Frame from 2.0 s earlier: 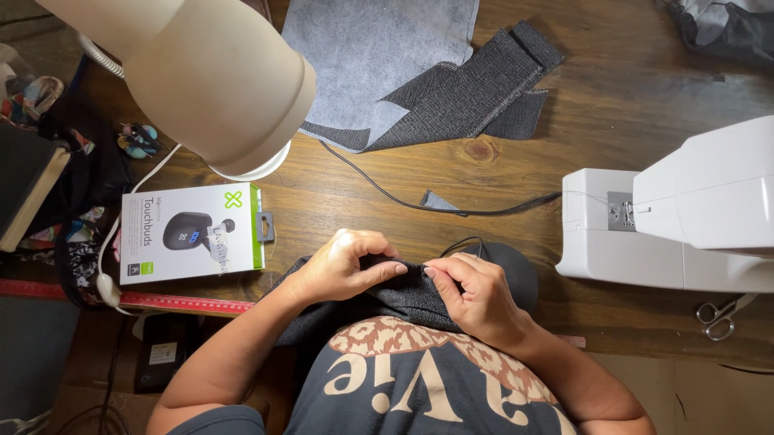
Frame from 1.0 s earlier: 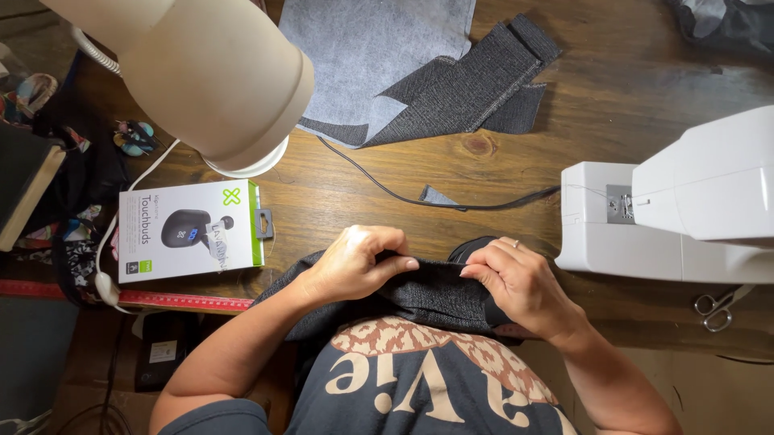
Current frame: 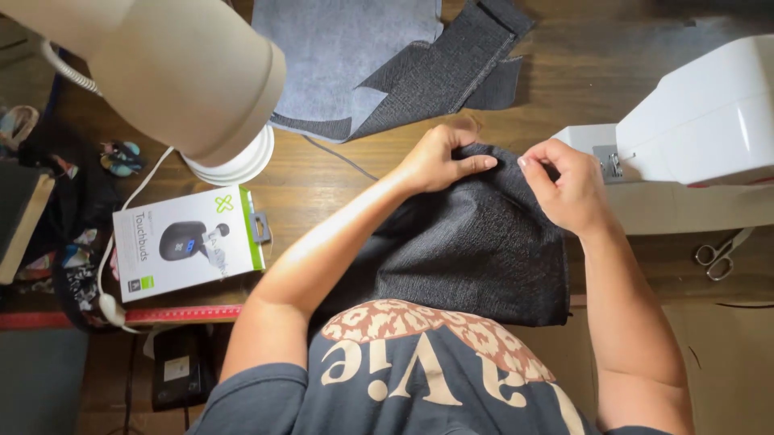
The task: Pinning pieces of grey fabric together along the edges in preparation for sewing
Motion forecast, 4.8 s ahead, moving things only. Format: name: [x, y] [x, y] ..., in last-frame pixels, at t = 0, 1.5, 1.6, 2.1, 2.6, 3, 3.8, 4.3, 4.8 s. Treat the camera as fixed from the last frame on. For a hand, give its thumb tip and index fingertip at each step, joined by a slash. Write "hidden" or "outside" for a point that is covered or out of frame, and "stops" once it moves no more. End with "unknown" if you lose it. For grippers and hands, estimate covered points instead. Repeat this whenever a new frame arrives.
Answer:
large dark grey fabric piece: [457, 248] [446, 250] [445, 251] [445, 252] [447, 243] [445, 247] [443, 252] [441, 254] [443, 247]
left hand: [493, 165]/[487, 160] [474, 192]/[463, 167] [468, 197]/[458, 177] [461, 199]/[459, 191] [465, 183]/[450, 185] [464, 185]/[460, 184] [460, 208]/[447, 192] [457, 204]/[454, 198] [450, 192]/[444, 192]
right hand: [529, 160]/[525, 165] [470, 198]/[468, 183] [467, 198]/[465, 186] [465, 202]/[466, 191] [507, 187]/[522, 182] [478, 182]/[479, 184] [462, 190]/[461, 184] [459, 205]/[458, 196] [487, 192]/[497, 186]

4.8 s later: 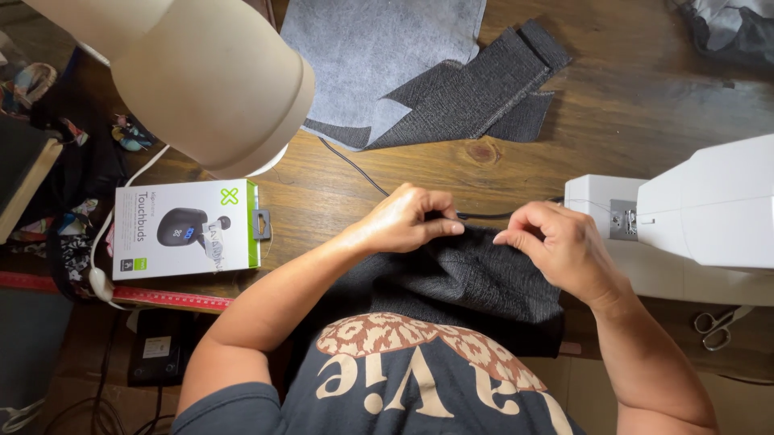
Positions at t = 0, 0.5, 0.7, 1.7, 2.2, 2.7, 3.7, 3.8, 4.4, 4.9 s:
large dark grey fabric piece: [443, 283] [441, 288] [441, 292] [435, 283] [435, 292] [432, 291] [437, 288] [438, 291] [431, 294] [431, 289]
left hand: [459, 228]/[453, 227] [464, 238]/[457, 228] [471, 247]/[465, 237] [452, 233]/[449, 227] [460, 245]/[459, 238] [450, 251]/[447, 237] [461, 235]/[458, 233] [471, 239]/[468, 237] [449, 248]/[451, 245] [451, 244]/[450, 206]
right hand: [497, 235]/[508, 231] [480, 233]/[481, 243] [479, 245]/[482, 251] [477, 229]/[471, 229] [466, 252]/[460, 236] [459, 261]/[456, 246] [511, 256]/[510, 242] [498, 260]/[498, 231] [460, 252]/[461, 252] [452, 241]/[448, 232]

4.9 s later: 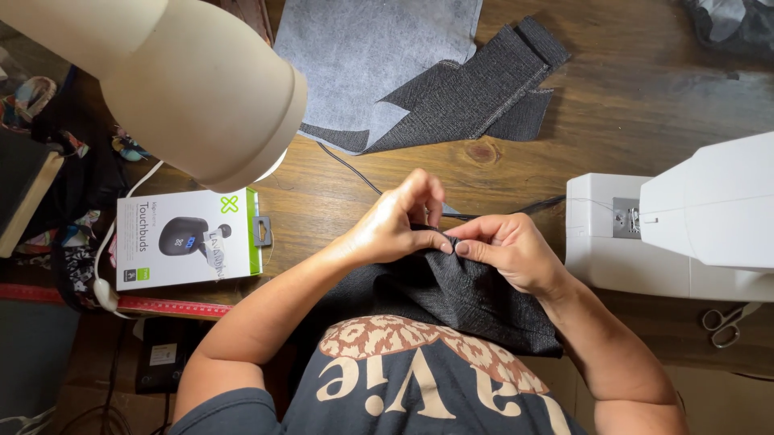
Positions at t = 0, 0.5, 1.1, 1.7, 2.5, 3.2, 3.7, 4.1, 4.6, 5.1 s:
large dark grey fabric piece: [433, 292] [431, 292] [429, 295] [431, 299] [427, 293] [423, 296] [424, 296] [422, 302] [421, 299] [417, 292]
left hand: [451, 247]/[450, 209] [434, 245]/[435, 242] [448, 241]/[447, 242] [462, 246]/[461, 247] [441, 255]/[434, 224] [438, 248]/[434, 249] [444, 249]/[438, 248] [446, 264]/[442, 259] [446, 263]/[437, 250] [426, 248]/[420, 247]
right hand: [453, 244]/[448, 234] [457, 252]/[456, 247] [468, 248]/[468, 243] [476, 252]/[469, 249] [441, 245]/[438, 237] [441, 249]/[442, 245] [481, 258]/[478, 250] [462, 271]/[460, 272] [444, 264]/[433, 250] [438, 245]/[438, 243]

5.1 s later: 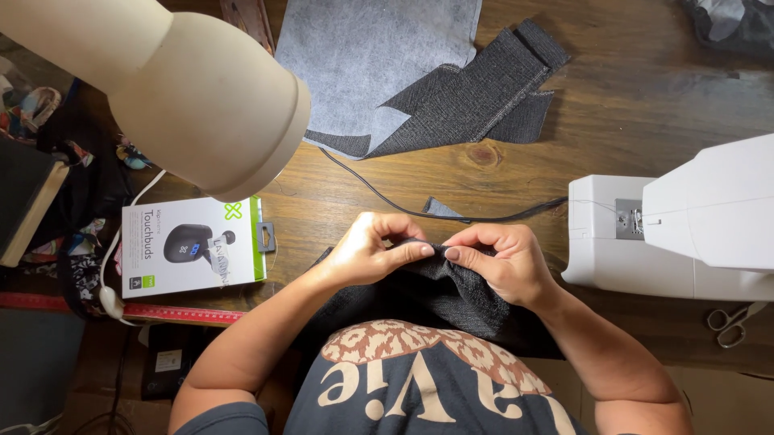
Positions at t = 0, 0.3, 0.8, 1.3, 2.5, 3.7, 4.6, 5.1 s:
large dark grey fabric piece: [423, 297] [423, 299] [432, 305] [419, 319] [402, 292] stops
left hand: [431, 253]/[425, 252] [440, 248]/[432, 252] [451, 253]/[438, 252] [340, 320]/[329, 325] [523, 255]/[523, 242] [465, 250]/[459, 238] [466, 240]/[452, 237] [461, 235]/[462, 232]
right hand: [443, 250]/[443, 247] [447, 247]/[446, 242] [487, 257]/[483, 237] [493, 279]/[484, 284] [543, 253]/[542, 252] [478, 246]/[479, 245] [532, 253]/[534, 251] [489, 242]/[487, 244]

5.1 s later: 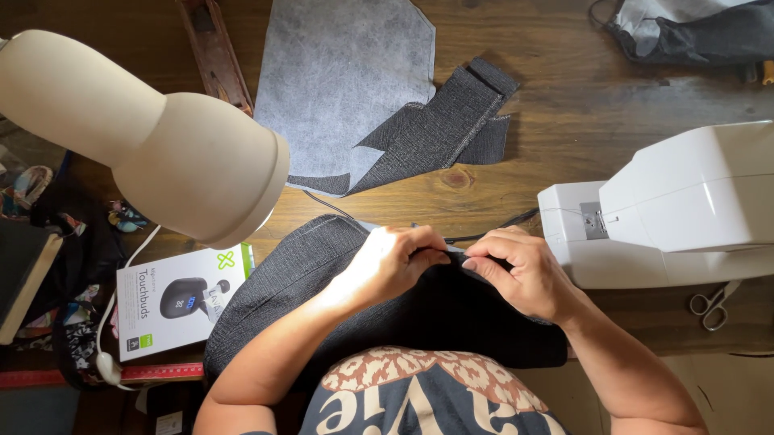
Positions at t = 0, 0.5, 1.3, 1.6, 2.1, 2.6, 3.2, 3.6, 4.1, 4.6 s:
left hand: [442, 255]/[444, 251] [448, 267]/[445, 262] [429, 261]/[425, 254] [438, 264]/[436, 259] [423, 264]/[416, 265] [433, 264]/[433, 262] [447, 273]/[445, 270] [426, 267]/[416, 252] [427, 260]/[425, 258] [431, 250]/[426, 254]
right hand: [470, 258]/[468, 261] [447, 272]/[435, 255] [447, 260]/[445, 254] [444, 263]/[443, 258] [491, 256]/[491, 261] [449, 264]/[447, 266] [446, 283]/[439, 260] [436, 255]/[435, 254] [434, 264]/[435, 257] [452, 250]/[449, 233]

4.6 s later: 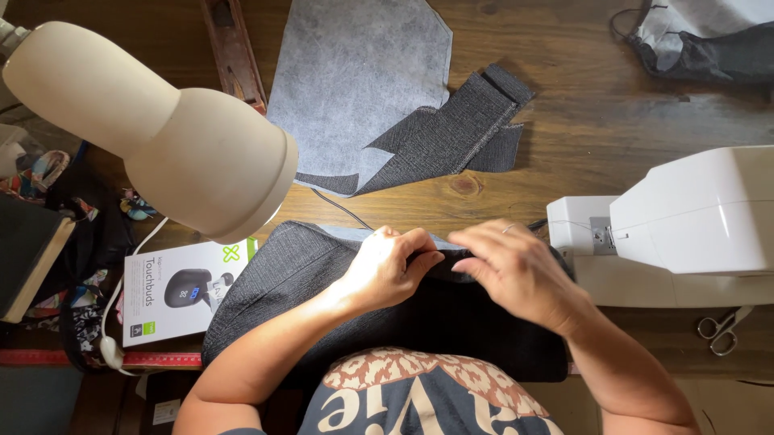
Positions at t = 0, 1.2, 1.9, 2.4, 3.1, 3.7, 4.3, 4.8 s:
left hand: [436, 256]/[431, 259] [431, 261]/[419, 240] [423, 242]/[419, 243] [433, 241]/[430, 243] [434, 249]/[420, 218] [434, 243]/[428, 246] [436, 235]/[431, 240] [436, 253]/[435, 251]
right hand: [457, 257]/[456, 240] [436, 244]/[430, 250] [451, 241]/[455, 243] [445, 247]/[445, 238] [437, 243]/[434, 239] [439, 250]/[441, 245] [446, 244]/[444, 234] [435, 254]/[434, 243]

